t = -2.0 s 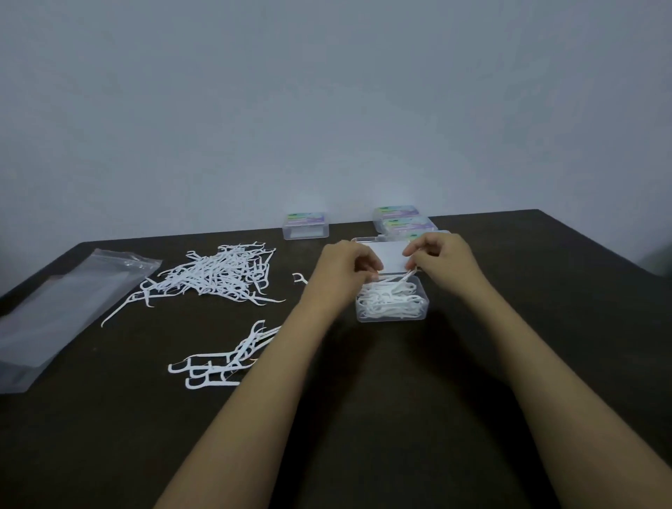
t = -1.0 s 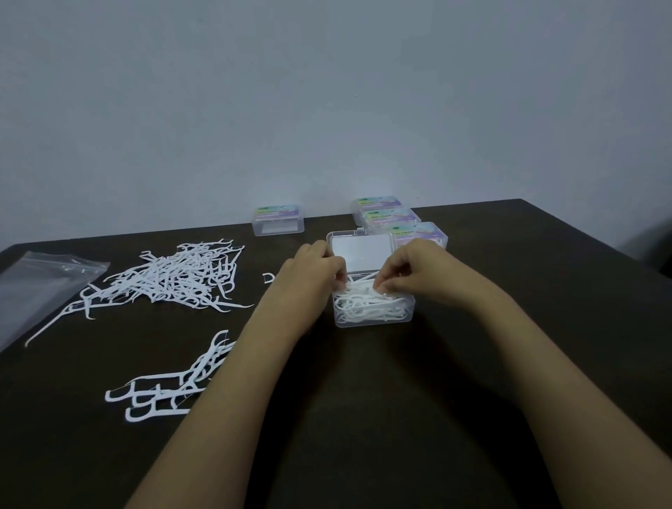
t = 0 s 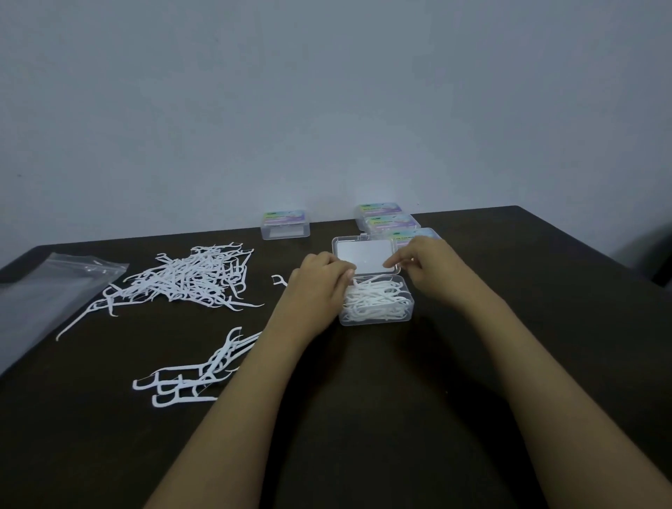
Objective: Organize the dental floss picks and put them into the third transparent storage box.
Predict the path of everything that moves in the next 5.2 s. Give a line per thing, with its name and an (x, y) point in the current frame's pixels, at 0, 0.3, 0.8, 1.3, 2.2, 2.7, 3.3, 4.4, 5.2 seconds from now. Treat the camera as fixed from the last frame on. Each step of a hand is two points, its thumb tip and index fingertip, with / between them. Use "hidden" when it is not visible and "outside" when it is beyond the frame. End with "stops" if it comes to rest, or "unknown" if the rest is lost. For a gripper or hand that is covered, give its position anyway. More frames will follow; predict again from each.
bunch of white floss picks: (226, 354) (226, 354) (237, 347) (257, 343) (268, 285) (332, 238) (326, 241) (326, 247) (349, 244)
white floss pick: hidden hidden hidden (277, 343) (364, 286) (371, 275) hidden hidden hidden
left hand: (349, 266)/(353, 262) (289, 271)/(299, 262) (237, 368)/(220, 322) (248, 330)/(256, 324) (269, 282)/(275, 290) (333, 236)/(332, 233) (334, 241)/(334, 241) (337, 256)/(330, 253) (357, 260)/(345, 237)
right hand: (406, 257)/(383, 258) (318, 296)/(305, 281) (272, 335)/(267, 311) (289, 326)/(288, 324) (343, 262)/(345, 274) (365, 267)/(362, 268) (334, 285)/(341, 287) (365, 295)/(357, 287) (368, 252)/(366, 253)

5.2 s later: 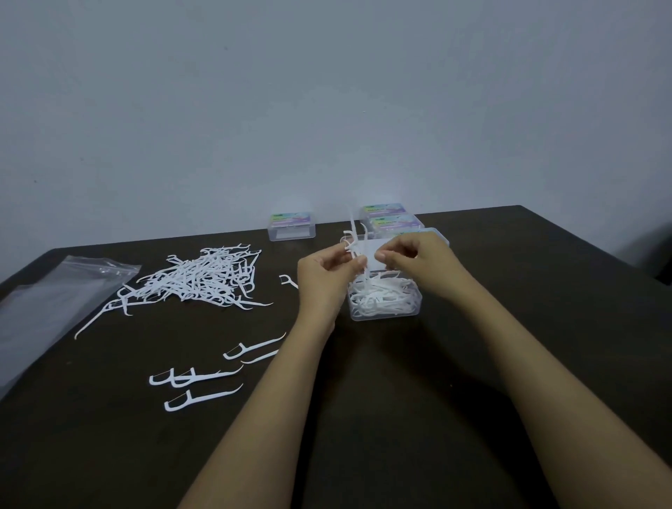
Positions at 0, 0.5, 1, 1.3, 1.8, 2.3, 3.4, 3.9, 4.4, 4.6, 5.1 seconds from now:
bunch of white floss picks: (356, 245) (358, 250) (328, 256) (327, 261) (321, 261) (326, 255) (350, 248) (351, 251) (368, 256) (362, 257) (369, 263)
white floss pick: (371, 264) (382, 255) (398, 254) (390, 269) (385, 270) (375, 288) hidden hidden hidden hidden hidden
white floss pick: hidden hidden hidden hidden hidden hidden hidden hidden hidden (363, 247) (415, 233)
left hand: (364, 260)/(352, 238) (362, 253)/(363, 243) (343, 254)/(340, 249) (342, 256)/(340, 251) (333, 254)/(330, 251) (341, 251)/(336, 251) (356, 254)/(354, 239) (361, 254)/(365, 246) (375, 263)/(382, 253) stops
right hand: (375, 251)/(372, 253) (387, 240)/(387, 246) (392, 254)/(394, 258) (386, 271)/(386, 273) (382, 273)/(384, 273) (382, 285)/(386, 289) (379, 251)/(379, 254) (363, 265)/(361, 240) (377, 245)/(373, 250) (377, 249)/(368, 248) (413, 218)/(412, 221)

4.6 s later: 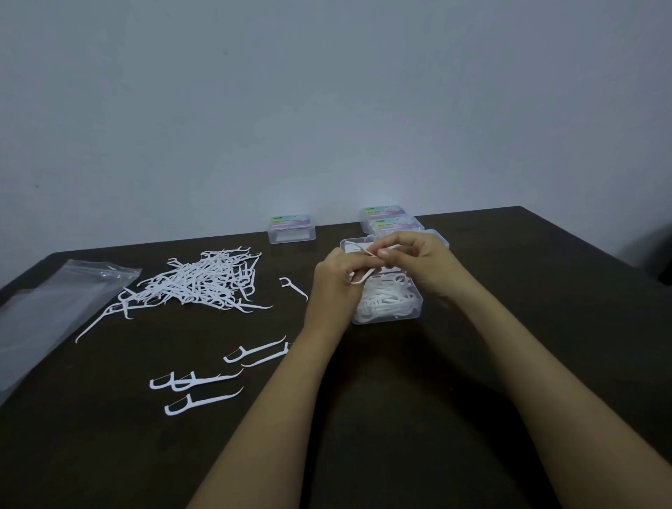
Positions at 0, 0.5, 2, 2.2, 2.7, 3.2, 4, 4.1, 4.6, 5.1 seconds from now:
bunch of white floss picks: (361, 259) (369, 265) (350, 258) (351, 260) (358, 263) (370, 259) (353, 247) stops
white floss pick: (362, 249) (414, 235) (422, 267) (420, 264) (416, 268) (424, 264) (400, 272) (397, 272) (376, 284) hidden
left hand: (373, 265)/(381, 252) (372, 264)/(382, 256) (366, 265)/(362, 256) (368, 268)/(362, 263) (381, 266)/(375, 261) (386, 260)/(383, 262) (358, 252)/(352, 247) (359, 254)/(354, 250) (365, 257)/(358, 244) (359, 254)/(358, 247)
right hand: (376, 251)/(368, 251) (413, 220)/(411, 223) (419, 240)/(416, 232) (417, 235)/(413, 226) (404, 241)/(406, 234) (415, 226)/(413, 223) (395, 253)/(398, 251) (395, 254)/(400, 254) (377, 278)/(385, 279) (398, 314)/(400, 285)

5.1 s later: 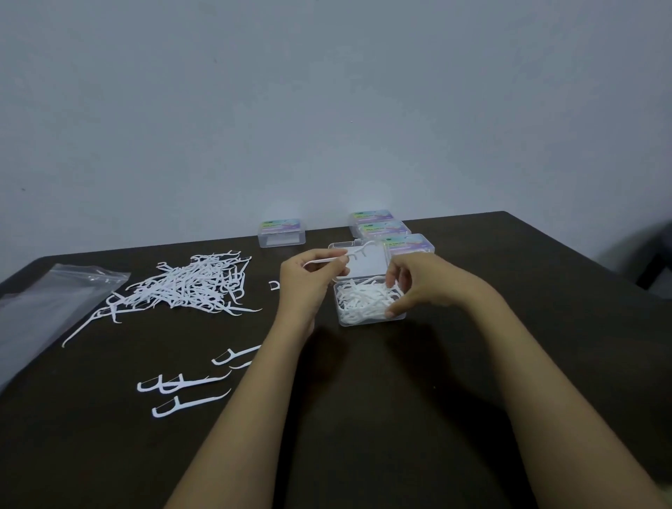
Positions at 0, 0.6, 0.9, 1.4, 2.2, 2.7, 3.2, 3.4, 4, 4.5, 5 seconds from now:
bunch of white floss picks: (342, 255) (347, 260) (347, 254) (369, 275) (368, 284) hidden hidden hidden hidden hidden hidden
left hand: (346, 258)/(345, 251) (344, 262)/(346, 253) (341, 258)/(339, 253) (363, 280)/(355, 274) (375, 288)/(369, 269) (376, 285)/(373, 258) (376, 286)/(372, 262) (372, 285)/(371, 261) (365, 273)/(362, 242) (263, 283)/(271, 266) (195, 354)/(181, 339)
right hand: (384, 316)/(385, 288) (405, 282)/(396, 279) (399, 266)/(392, 257) (407, 226)/(389, 240) (418, 217)/(384, 223) (402, 224)/(366, 235) (384, 221)/(370, 221) (382, 223)/(364, 214) (361, 245)/(360, 228) (289, 323)/(286, 268) (258, 360)/(247, 341)

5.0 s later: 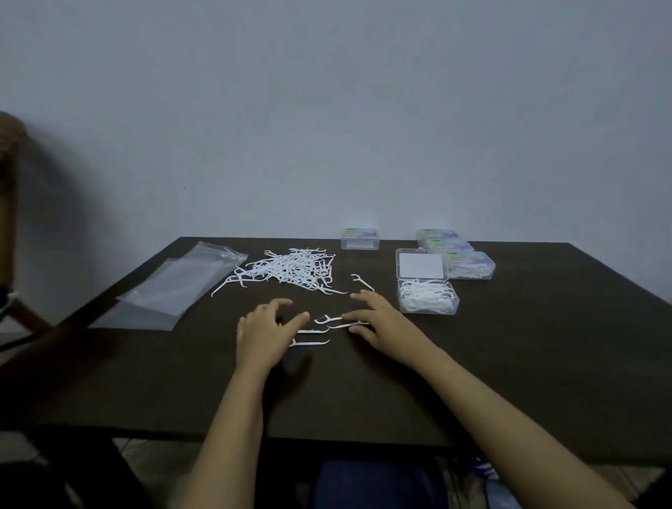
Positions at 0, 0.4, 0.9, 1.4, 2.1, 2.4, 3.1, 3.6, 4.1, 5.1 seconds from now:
small bunch of white floss picks: (306, 337) (302, 337) hidden hidden (306, 321) (312, 313) (330, 275) (360, 251) (380, 249) (424, 265)
pair of white floss picks: (338, 321) (331, 318) (343, 309) (362, 279) (352, 279) (356, 273) (358, 291) (412, 254) (421, 281) hidden
white floss pick: (363, 281) (363, 281) hidden hidden (356, 279) (360, 275) (364, 297) (411, 259) (419, 287) hidden
left hand: (306, 312)/(294, 302) (308, 337)/(304, 328) (303, 311)/(310, 309) (316, 292)/(317, 284) (318, 306)/(315, 299) (318, 292)/(316, 299) (329, 270)/(329, 273) (354, 249)/(356, 246) (377, 249)/(377, 250) (433, 271)/(429, 256)
right hand: (348, 325)/(339, 312) (350, 310)/(345, 310) (349, 315)/(353, 297) (369, 285)/(367, 286) (363, 275)/(365, 273) (376, 267)/(373, 265) (352, 297)/(364, 290) (414, 266)/(419, 264) (422, 288)/(422, 288) (437, 272)/(435, 270)

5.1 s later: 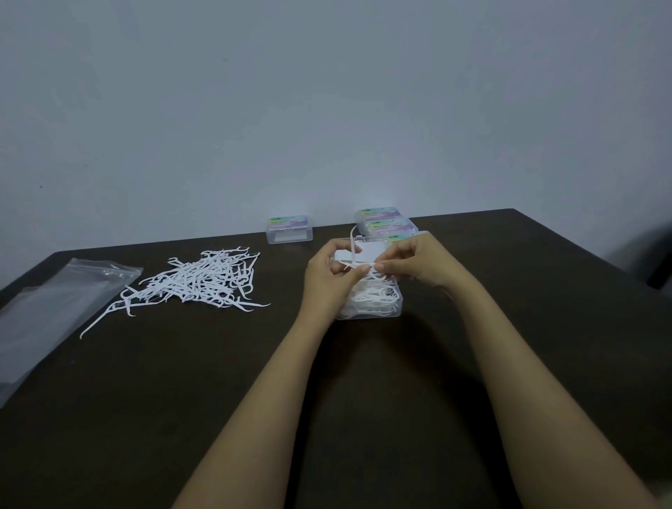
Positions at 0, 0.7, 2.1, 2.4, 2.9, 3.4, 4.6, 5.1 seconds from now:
clear hinged storage box: (370, 294) (370, 294) (370, 294) (364, 288) (357, 289) (355, 289) (356, 293) (358, 294)
small bunch of white floss picks: (357, 260) (364, 283) hidden hidden hidden hidden hidden hidden
white floss pick: (354, 248) (342, 342) stops
left hand: (368, 267)/(361, 250) (349, 265)/(352, 257) (335, 239)/(331, 250) (333, 240)/(332, 254) (318, 248)/(339, 266) (323, 279)/(333, 265) (346, 306)/(348, 271) (352, 308)/(351, 272)
right hand: (374, 266)/(372, 264) (374, 264)/(373, 260) (391, 242)/(387, 245) (392, 229)/(375, 236) (365, 249)/(354, 265) (358, 280)/(346, 262) (366, 301)/(355, 275) (372, 302)/(359, 274)

